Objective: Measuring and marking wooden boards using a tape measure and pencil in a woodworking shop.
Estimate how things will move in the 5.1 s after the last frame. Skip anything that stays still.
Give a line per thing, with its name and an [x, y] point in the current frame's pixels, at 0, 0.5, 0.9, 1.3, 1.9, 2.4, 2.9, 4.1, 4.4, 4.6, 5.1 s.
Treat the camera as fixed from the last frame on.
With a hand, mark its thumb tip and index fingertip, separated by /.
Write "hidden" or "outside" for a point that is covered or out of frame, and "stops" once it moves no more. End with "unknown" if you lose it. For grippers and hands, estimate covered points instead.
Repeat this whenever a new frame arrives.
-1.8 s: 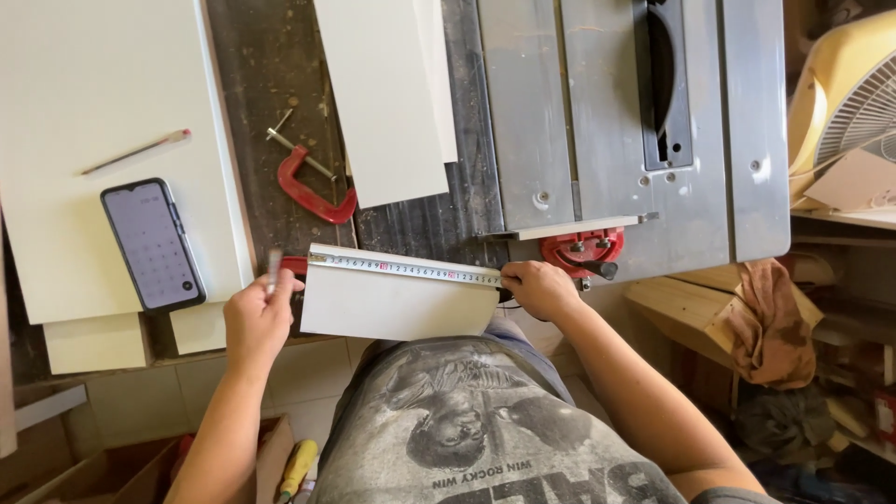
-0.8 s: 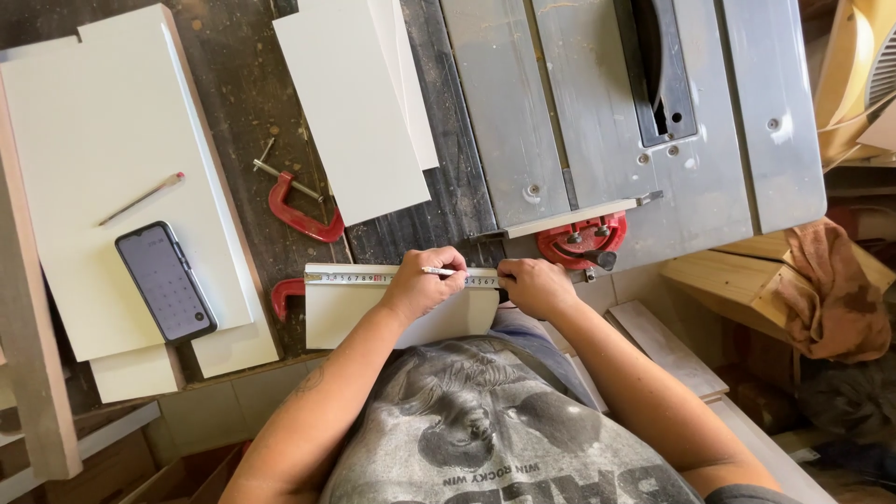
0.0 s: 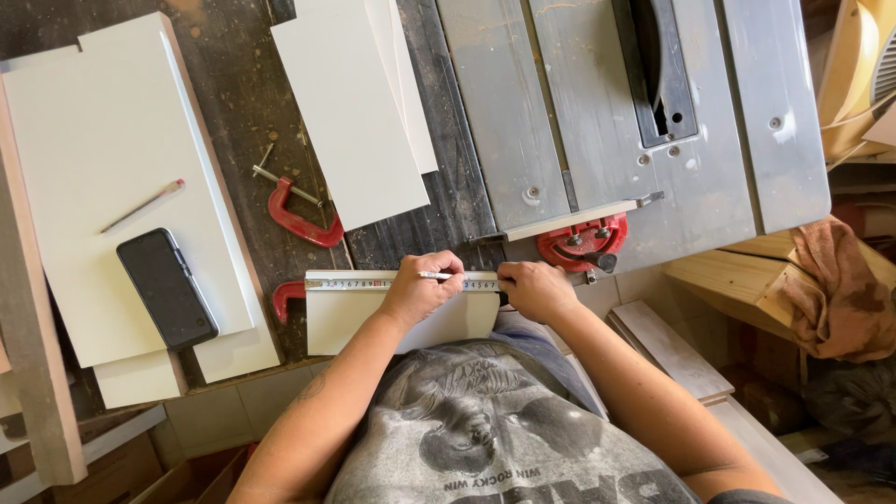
black and yellow tape measure: [505, 294] [505, 294] [505, 294] [505, 294] [506, 294] [510, 296] [506, 325] [533, 316] [542, 307] stops
white and pink marking pen: [440, 276] [439, 275] [439, 274] [440, 275] [425, 277] [360, 295] hidden [274, 291] [280, 287] [283, 284] [292, 275]
left hand: [465, 277]/[463, 278] [466, 276]/[464, 278] [466, 275]/[463, 278] [466, 275]/[463, 277] [454, 270]/[457, 273] [390, 292]/[391, 278] [296, 323]/[302, 325] [288, 284]/[286, 297] [287, 283]/[287, 299] [294, 277]/[293, 292] [306, 271]/[303, 282]
right hand: [501, 284]/[501, 287] [500, 283]/[501, 288] [500, 283]/[502, 289] [500, 284]/[503, 289] [501, 284]/[503, 290] [503, 293]/[510, 302] [489, 318]/[498, 320] [487, 291]/[498, 303] [504, 282]/[516, 291] [504, 282]/[509, 288] [504, 283]/[509, 292]

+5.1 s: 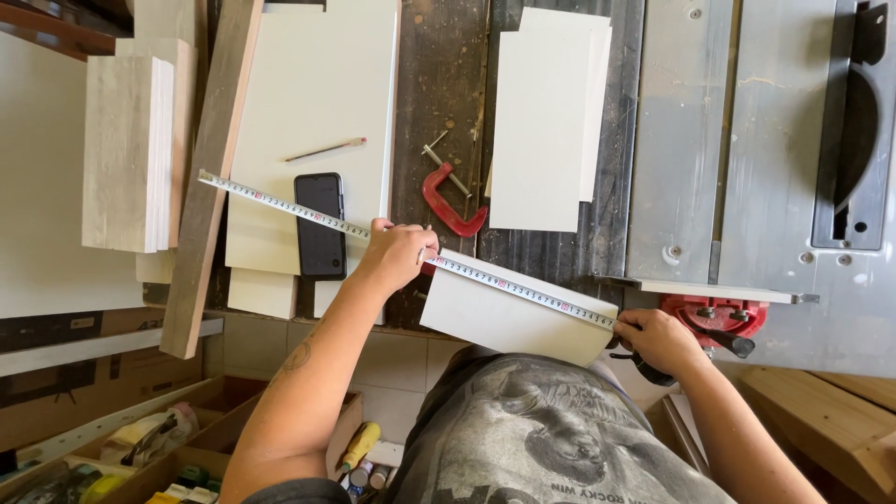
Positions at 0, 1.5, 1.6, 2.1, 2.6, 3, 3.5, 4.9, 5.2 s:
black and yellow tape measure: [647, 361] [648, 358] [651, 358] [650, 357] [650, 355] [649, 356] [645, 353] [651, 374] [600, 371]
white and pink marking pen: [423, 251] [422, 249] [422, 249] [421, 250] [419, 251] [423, 247] [428, 250] [426, 261] [544, 301]
left hand: [436, 251]/[430, 260] [433, 257]/[434, 261] [433, 256]/[434, 262] [433, 257]/[434, 261] [433, 257]/[433, 262] [431, 256]/[439, 261] [435, 258]/[437, 262] [443, 271]/[445, 275] [537, 327]/[540, 327]
right hand: [615, 327]/[614, 337] [616, 324]/[617, 334] [617, 324]/[617, 333] [618, 320]/[615, 327] [617, 317]/[616, 327] [617, 317]/[619, 324] [618, 318]/[616, 324] [607, 338]/[606, 339] [556, 335]/[560, 337]

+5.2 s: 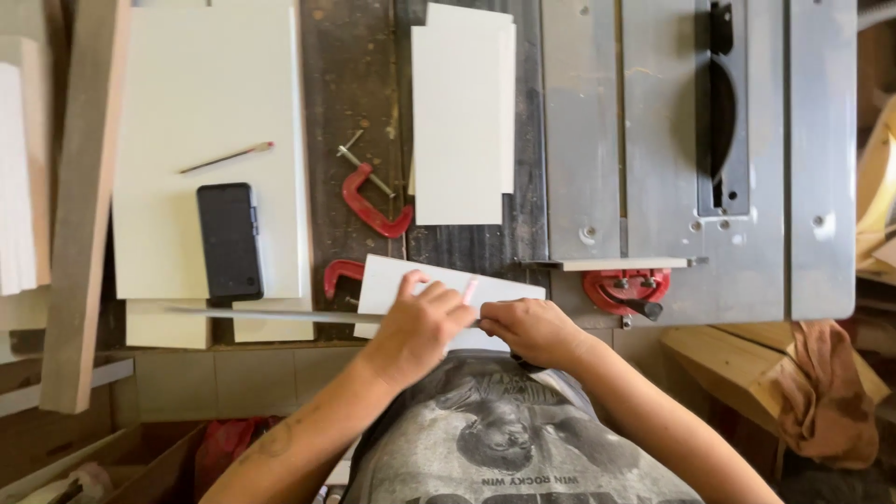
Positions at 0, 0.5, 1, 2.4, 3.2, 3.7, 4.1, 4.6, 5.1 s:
white board: [448, 295] [448, 295] [446, 310] [631, 257] [623, 260] [648, 258] [637, 257] [637, 257] [607, 263]
black and yellow tape measure: [526, 354] [518, 290] [516, 217] [523, 215] [491, 227] [502, 225] [490, 236] [450, 243] [427, 255]
white and pink marking pen: [468, 293] [330, 206] [329, 215] stops
red miter gauge: [626, 287] [626, 287] [626, 287] [636, 322] [627, 323] stops
left hand: [463, 319]/[466, 319] [368, 254]/[343, 219] [416, 360]/[451, 272] [610, 294]/[618, 229] [555, 255]/[562, 219] [596, 281]/[609, 216] [508, 256]/[517, 255] [480, 253]/[475, 264] [560, 282]/[553, 233]
right hand: [484, 325]/[488, 327] [523, 242]/[512, 259] [533, 185]/[534, 195] [635, 348]/[644, 340] [623, 347]/[633, 334] [633, 344]/[635, 334] [643, 344]/[633, 334] [639, 349]/[630, 336] [620, 346]/[634, 330]

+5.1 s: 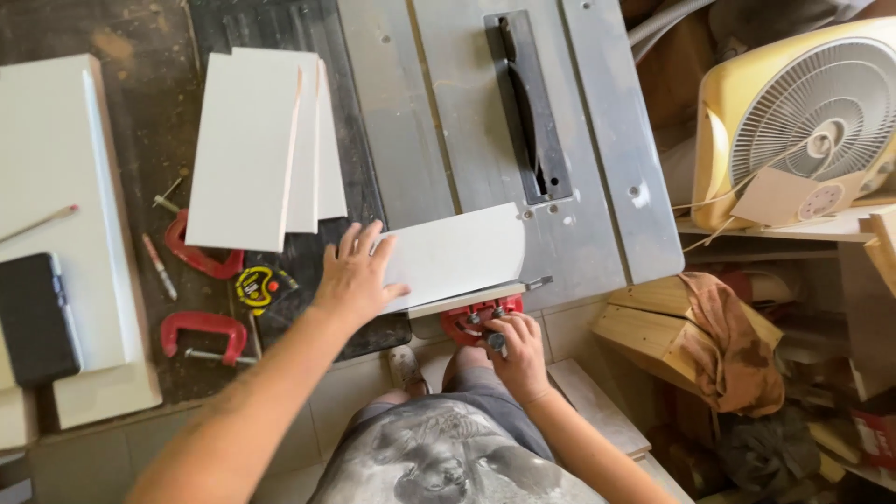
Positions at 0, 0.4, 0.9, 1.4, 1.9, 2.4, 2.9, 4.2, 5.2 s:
white board: [438, 260] [465, 253] [494, 245] [495, 238] [501, 234] [504, 233] [501, 230] [500, 213] [497, 209]
red miter gauge: [482, 316] [479, 314] [482, 313] [486, 307] [484, 308] [480, 308] [471, 308] [469, 287] [472, 280]
left hand: [401, 288]/[386, 241] [433, 271]/[420, 222] [472, 280]/[450, 220] [474, 315]/[476, 230] [475, 305]/[481, 232] [477, 303]/[482, 232] [475, 302]/[481, 230] [473, 279]/[483, 210] [476, 275]/[482, 206]
right hand: [476, 340]/[485, 322] [485, 336]/[485, 319] [505, 338]/[488, 317] [505, 329]/[489, 312] [501, 329]/[485, 317] [490, 327]/[481, 309] [486, 335]/[479, 320] [479, 310]/[506, 335] [489, 313]/[483, 275]

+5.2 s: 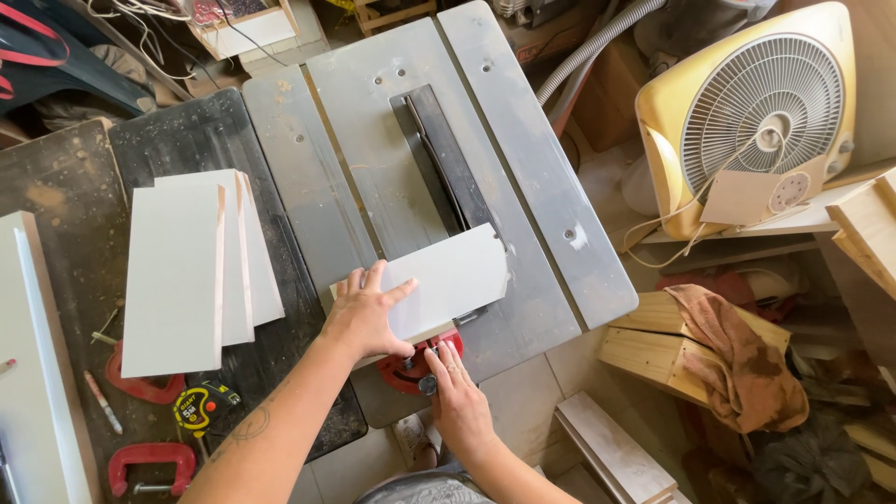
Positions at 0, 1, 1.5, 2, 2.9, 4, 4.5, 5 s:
white board: [424, 287] [417, 275] [411, 265] [406, 253] [398, 233] [381, 217] stops
red miter gauge: [420, 358] [411, 346] [403, 335] [396, 321] [390, 298] [378, 277] [390, 271] [390, 271]
left hand: [415, 358]/[414, 284] [410, 341]/[409, 272] [406, 328]/[404, 259] [403, 314]/[398, 249] [392, 292]/[391, 229] [382, 269]/[381, 211] [381, 268]/[379, 208] [379, 266]/[377, 204]
right hand: [445, 389]/[430, 353] [442, 376]/[425, 333] [436, 362]/[422, 320] [425, 346]/[417, 306] [405, 327]/[410, 285] [395, 310]/[401, 263] [528, 214]/[519, 180] [500, 180]/[473, 172]

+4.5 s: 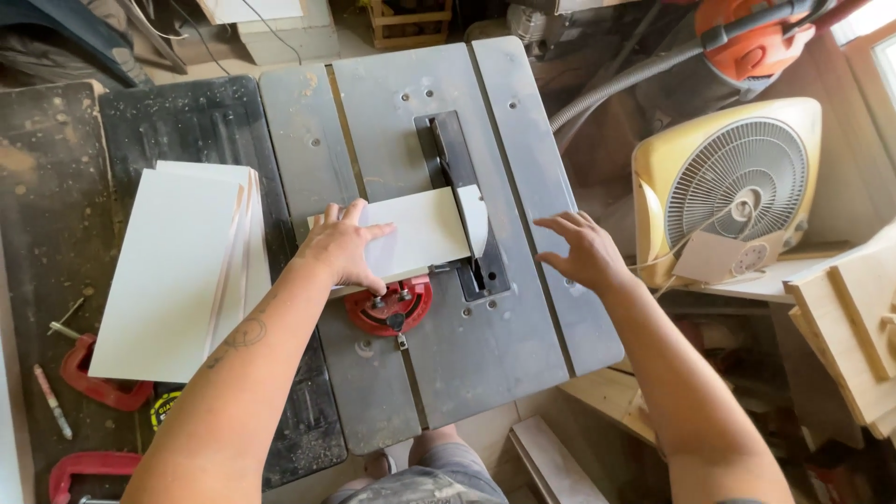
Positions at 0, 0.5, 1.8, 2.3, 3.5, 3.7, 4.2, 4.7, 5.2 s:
white board: [389, 237] [392, 236] [391, 235] [390, 238] [368, 254] [369, 269] [360, 285] [197, 304] outside
red miter gauge: [389, 302] [389, 302] [389, 302] [389, 302] [389, 302] [389, 302] [394, 375] stops
small curved white offcut: [473, 218] [473, 218] [469, 221] [484, 265] [541, 180] stops
left hand: [386, 295]/[390, 230] [385, 293]/[389, 227] [384, 295]/[387, 228] [384, 296]/[386, 230] [374, 281]/[343, 203] [359, 282]/[341, 235] [355, 337]/[314, 262] [150, 329]/[149, 319] outside
right hand: [536, 259]/[533, 225] [510, 218]/[485, 206] [473, 209]/[466, 188] [489, 251]/[481, 229] [545, 203]/[561, 173] [543, 291]/[547, 288] [419, 423]/[430, 413] [419, 407]/[442, 410] [370, 458]/[380, 459]

